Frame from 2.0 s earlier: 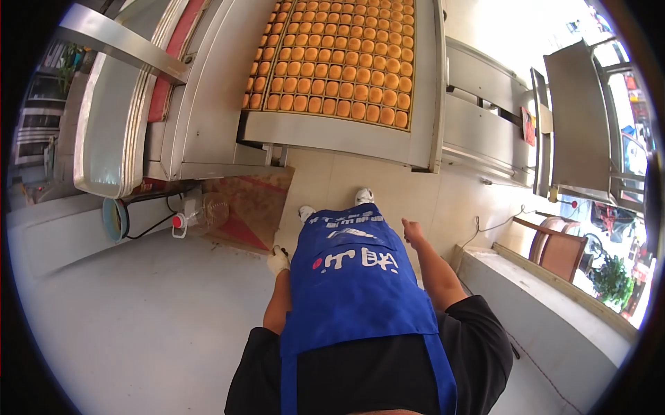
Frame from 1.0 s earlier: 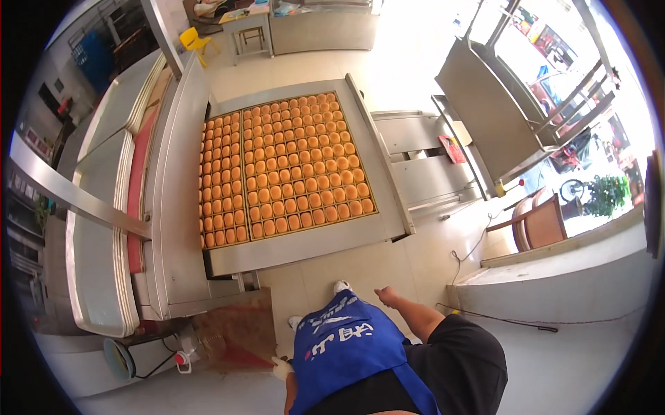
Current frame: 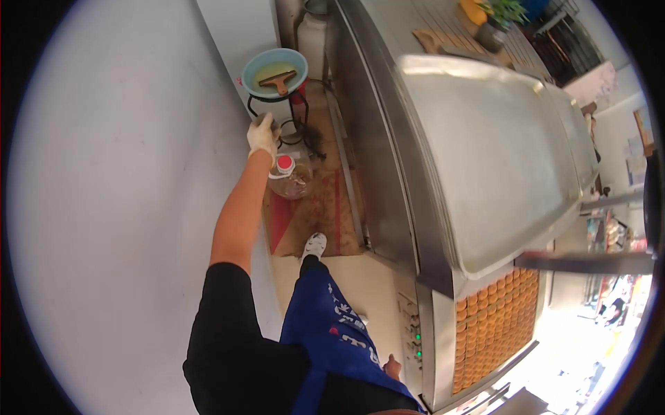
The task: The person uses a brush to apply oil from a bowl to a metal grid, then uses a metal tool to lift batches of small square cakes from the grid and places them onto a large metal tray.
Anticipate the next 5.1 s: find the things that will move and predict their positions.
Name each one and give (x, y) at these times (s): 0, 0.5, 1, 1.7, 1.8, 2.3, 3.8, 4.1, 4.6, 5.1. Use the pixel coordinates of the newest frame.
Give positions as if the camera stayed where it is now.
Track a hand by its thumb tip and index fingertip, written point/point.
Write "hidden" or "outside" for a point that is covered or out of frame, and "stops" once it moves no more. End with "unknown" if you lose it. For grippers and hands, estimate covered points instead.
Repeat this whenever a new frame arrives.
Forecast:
light blue plastic bowl: (274, 74) (272, 73) (274, 65) (264, 147) (283, 206) (345, 319) (461, 364) (471, 364) (477, 362) (486, 353)
wide wooden-handled brush: (277, 80) (275, 81) (276, 72) (267, 156) (282, 230) (346, 313) (491, 373) (497, 371) (516, 391) (495, 393)
left hand: (269, 113)/(269, 113) (256, 86)/(252, 102) (247, 75)/(246, 84) (219, 159)/(225, 159) (232, 209)/(236, 205) (301, 300)/(304, 294) (449, 343)/(445, 332) (464, 340)/(460, 332) (473, 337)/(469, 329) (481, 331)/(476, 325)
right hand: (392, 352)/(386, 363) (384, 339)/(379, 352) (377, 329)/(373, 344) (287, 245)/(287, 211) (280, 279)/(271, 252) (347, 314)/(351, 300) (497, 370)/(495, 368) (510, 363)/(506, 364) (523, 388)/(525, 386) (481, 398)/(486, 393)

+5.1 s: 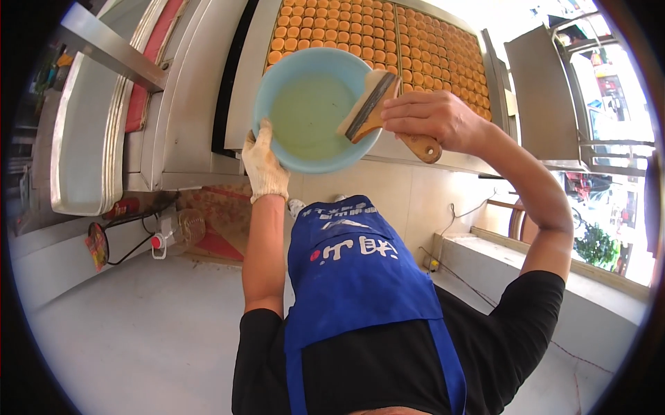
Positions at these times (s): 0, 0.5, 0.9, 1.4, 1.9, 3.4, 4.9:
light blue plastic bowl: (316, 110) (322, 97) (319, 96) (315, 98) (290, 122) (269, 199) (258, 191)
wide wooden-handled brush: (381, 112) (412, 72) (348, 57) (404, 69) (411, 25) (308, 20) (381, 23)
left hand: (266, 120)/(270, 120) (268, 106)/(272, 106) (268, 105)/(270, 107) (263, 107)/(263, 107) (244, 136)/(249, 136) (247, 219)/(245, 222) (244, 207)/(241, 214)
right hand: (405, 133)/(391, 125) (440, 92)/(422, 78) (368, 50)/(365, 43) (408, 65)/(409, 59) (438, 15)/(433, 18) (325, 27)/(314, 26) (384, 11)/(385, 13)

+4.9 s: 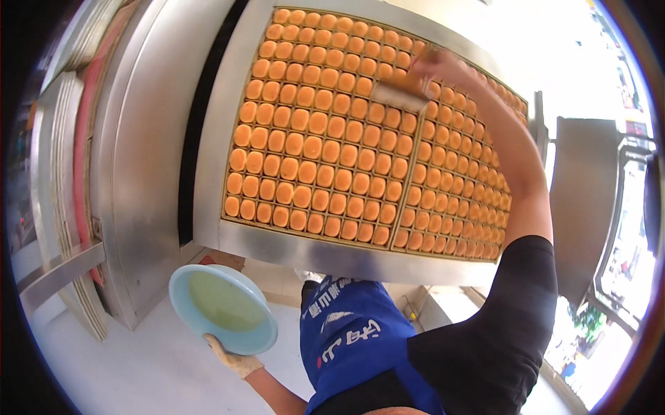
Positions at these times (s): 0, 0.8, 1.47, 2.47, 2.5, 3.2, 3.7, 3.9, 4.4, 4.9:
light blue plastic bowl: (222, 309) (241, 313) (252, 336) (315, 334) (316, 333) (321, 326) (325, 321) (323, 314) (327, 318) (333, 313)
wide wooden-handled brush: (407, 85) (396, 230) (277, 186) (467, 58) (468, 63) (481, 157) (502, 174) (479, 268) (525, 110) (543, 124)
left hand: (207, 338)/(209, 323) (224, 350)/(224, 338) (236, 369)/(232, 354) (310, 368)/(298, 350) (312, 368)/(300, 350) unknown
right hand: (416, 68)/(417, 68) (400, 227)/(394, 225) (295, 162)/(310, 156) (472, 52)/(473, 51) (473, 53)/(472, 51) (490, 139)/(493, 136) (501, 193)/(502, 192) (484, 279)/(484, 277) (540, 98)/(538, 101) (557, 112)/(558, 119)

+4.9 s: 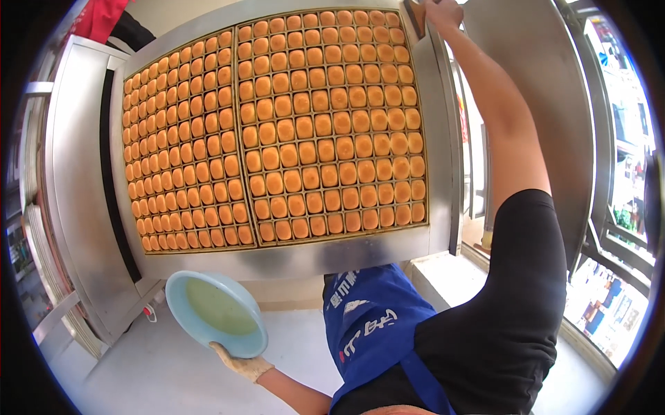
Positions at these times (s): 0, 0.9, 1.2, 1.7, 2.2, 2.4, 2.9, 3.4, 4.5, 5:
light blue plastic bowl: (216, 314) (211, 308) (214, 319) (223, 328) (237, 343) (234, 343) (212, 363) (159, 365) (111, 322) (117, 324)
wide wooden-handled brush: (417, 16) (329, 223) (337, 192) (321, 190) (373, 162) (322, 189) (201, 363) (159, 355) (112, 315) (117, 316)
left hand: (212, 345)/(213, 331) (210, 355)/(206, 338) (216, 365)/(211, 346) (226, 371)/(223, 355) (243, 378)/(242, 363) (241, 374)/(239, 362) (221, 386)/(221, 377) (171, 386)/(172, 378) (117, 338)/(121, 334) (123, 338)/(127, 334)
right hand: outside (345, 232)/(347, 221) (357, 192)/(357, 191) (346, 187)/(347, 179) (395, 146)/(395, 146) (366, 172)/(355, 169) (183, 373)/(185, 370) (143, 368)/(135, 362) (49, 284)/(48, 282) (50, 273)/(51, 275)

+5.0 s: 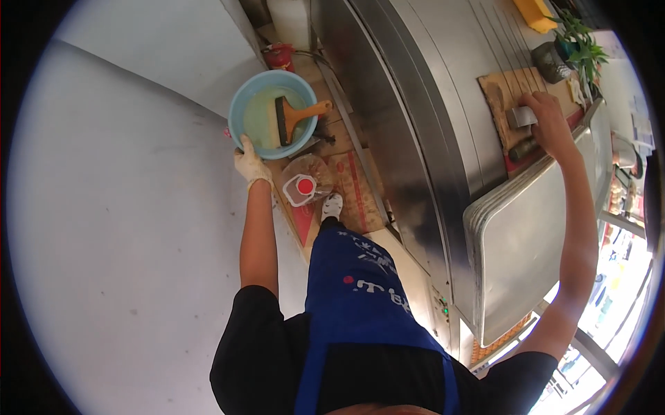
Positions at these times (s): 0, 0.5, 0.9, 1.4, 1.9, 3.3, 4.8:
metal multi-pronged lifting fork: (523, 116) (510, 128) (558, 310) (457, 394) (423, 375) (465, 336) (463, 326)
left hand: (244, 134)/(248, 137) (300, 183)/(294, 174) (499, 316)/(493, 273) (451, 389)/(453, 384) (463, 348)/(459, 347) (477, 323)/(468, 325) (470, 313)/(464, 312)
right hand: (541, 128)/(530, 105) (520, 149)/(516, 120) (490, 356)/(499, 349) (470, 393)/(472, 389) (431, 391)/(429, 388) (470, 341)/(463, 340) (470, 334)/(463, 332)

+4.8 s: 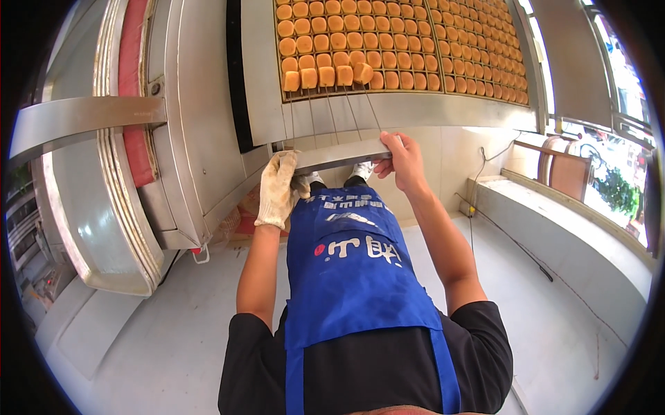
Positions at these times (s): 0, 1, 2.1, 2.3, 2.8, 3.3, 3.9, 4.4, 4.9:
metal multi-pronged lifting fork: (341, 156) (338, 141) (337, 121) (336, 116) (326, 69) (333, 99) (323, 45) (325, 73) (363, 178)
batch of small square golden cakes: (325, 57) (326, 57) (324, 47) (326, 46) (323, 39) (325, 45) (322, 23) (322, 36) (348, 46)
left hand: (293, 154)/(301, 156) (293, 142)/(301, 138) (297, 122)/(302, 123) (295, 113)/(300, 116) (277, 63)/(290, 72) (288, 97)/(295, 102) (273, 33)/(283, 42) (282, 69)/(291, 74) (287, 184)/(300, 173)
right hand: (385, 132)/(379, 143) (380, 123)/(377, 129) (377, 103)/(374, 108) (376, 93)/(373, 100) (370, 48)/(362, 65) (375, 78)/(379, 85) (372, 28)/(364, 41) (371, 52)/(376, 63) (441, 148)/(445, 143)

